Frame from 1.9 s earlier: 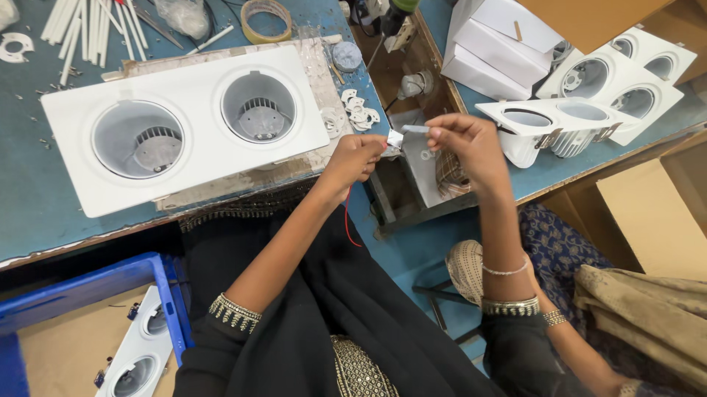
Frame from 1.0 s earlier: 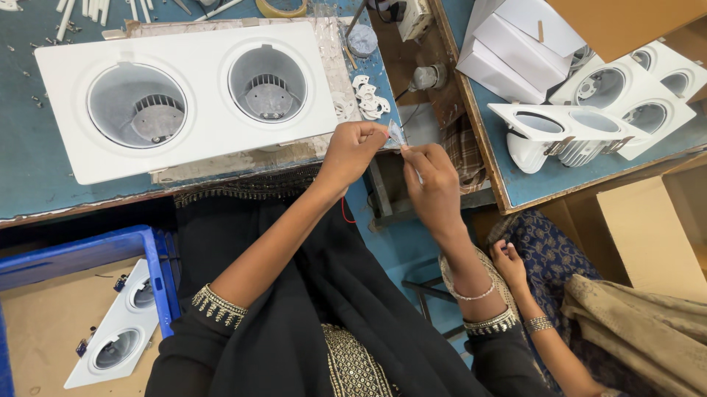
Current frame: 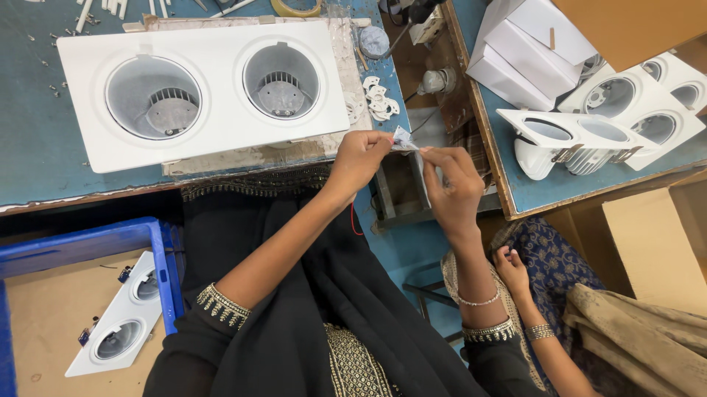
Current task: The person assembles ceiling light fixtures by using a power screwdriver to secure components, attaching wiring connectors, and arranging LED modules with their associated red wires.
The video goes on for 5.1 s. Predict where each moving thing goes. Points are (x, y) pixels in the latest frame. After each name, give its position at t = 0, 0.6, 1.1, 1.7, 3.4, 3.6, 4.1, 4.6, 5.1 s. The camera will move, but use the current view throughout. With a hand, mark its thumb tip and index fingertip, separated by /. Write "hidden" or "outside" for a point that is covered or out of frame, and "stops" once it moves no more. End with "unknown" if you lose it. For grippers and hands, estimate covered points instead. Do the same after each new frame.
LED chip with red and black wires: (401, 139) (402, 135) (397, 145) (300, 164) (276, 78) (272, 74) (266, 73) hidden hidden
thin paste applicator stick: (422, 151) (417, 164) (426, 82) hidden (386, 50) stops
white plastic LED holder ring: outside outside outside outside outside outside outside (275, 46) (276, 60)
left hand: (391, 138)/(399, 142) (390, 140)/(401, 139) (384, 151)/(395, 154) (278, 168)/(296, 161) unknown
right hand: (425, 157)/(425, 151) (415, 168)/(416, 159) (431, 93)/(432, 87) (381, 101)/(371, 82) (312, 97)/(292, 77) (307, 93)/(282, 75) (333, 161)/(307, 141) (342, 117)/(344, 110) (334, 120)/(336, 111)

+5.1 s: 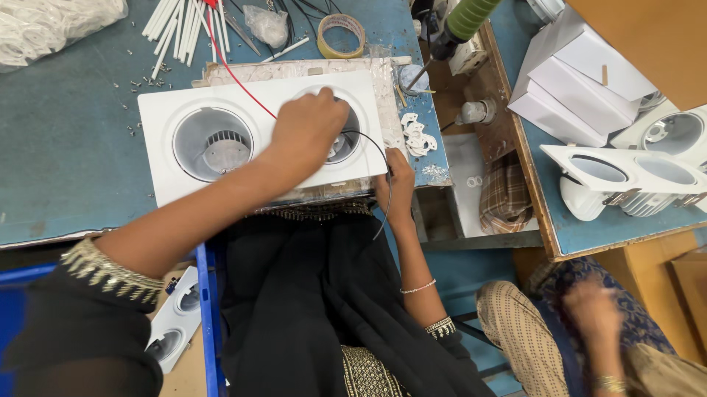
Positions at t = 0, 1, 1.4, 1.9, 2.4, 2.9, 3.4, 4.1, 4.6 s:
white plastic LED holder ring: (332, 131) (333, 146) (333, 143) stops
left hand: (327, 131)/(330, 121) (315, 136)/(313, 127) (314, 125)/(313, 122) (317, 127)/(315, 123) (320, 127)/(317, 119) (318, 124)/(318, 119) (320, 131)/(322, 119) (323, 139)/(324, 114) (324, 138)/(319, 120)

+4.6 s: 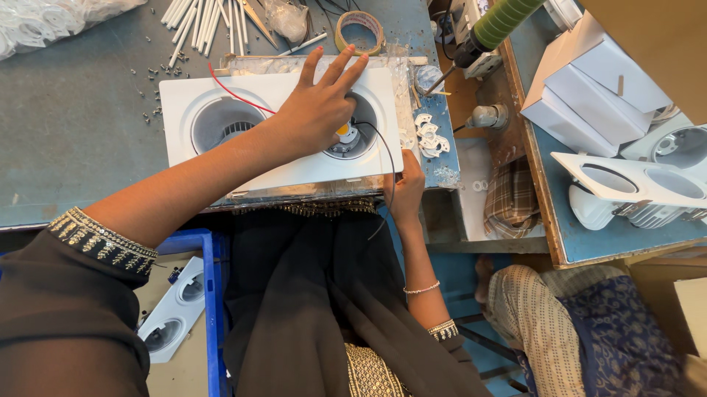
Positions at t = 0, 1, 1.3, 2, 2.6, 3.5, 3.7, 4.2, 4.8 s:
left hand: (334, 135)/(330, 117) (336, 141)/(339, 114) (326, 142)/(334, 121) (331, 131)/(339, 111) (333, 135)/(337, 122) (335, 130)/(346, 113) (332, 126)/(339, 107) stops
right hand: (389, 160)/(388, 155) (390, 161)/(389, 157) (390, 166)/(392, 153) (405, 148)/(400, 141) outside outside outside (444, 92)/(447, 78) (434, 79)/(436, 79)

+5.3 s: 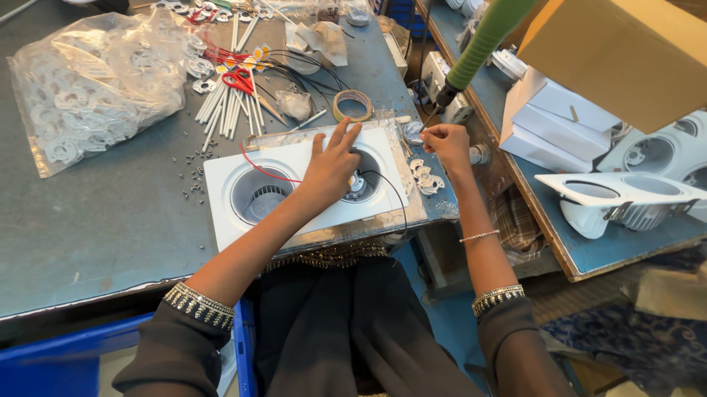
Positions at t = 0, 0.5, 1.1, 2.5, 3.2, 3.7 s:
green power screwdriver: (492, 31) (492, 31) (492, 31) (494, 33) (558, 104) (538, 98)
right hand: (421, 134)/(423, 133) (402, 137)/(402, 135) (413, 141)/(418, 140) (496, 61)/(476, 38) (627, 119)/(511, 102) (568, 95)/(487, 93)

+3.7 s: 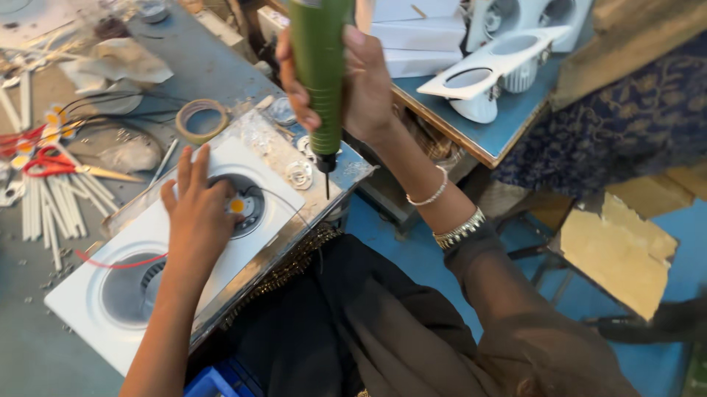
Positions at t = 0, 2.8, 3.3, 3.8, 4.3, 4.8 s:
LED chip with red and black wires: (237, 205) hidden (269, 148) (115, 317) stops
white plastic LED holder ring: (243, 207) hidden (272, 150) (116, 318) stops
green power screwdriver: (320, 55) hidden (193, 43) stops
right hand: (357, 29)/(286, 64) (474, 6)/outside (516, 148)/(522, 118) (447, 203)/(438, 175) (334, 167)/(326, 184) (289, 201)/(290, 218)

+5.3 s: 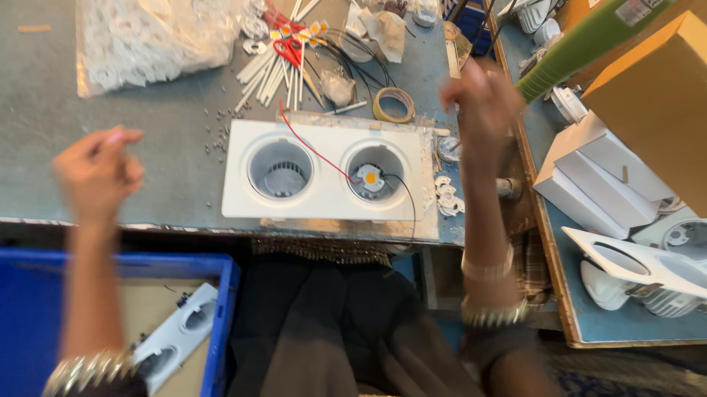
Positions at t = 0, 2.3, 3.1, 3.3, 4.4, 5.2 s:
bunch of wired LED modules: (307, 34) (191, 7) hidden hidden (289, 282) (296, 277)
left hand: (120, 137)/(136, 142) (151, 95)/(41, 43) unknown
right hand: (475, 77)/(461, 92) outside (325, 57)/(336, 53) (324, 55)/(336, 54) (327, 310)/(321, 314) (331, 312)/(328, 307)

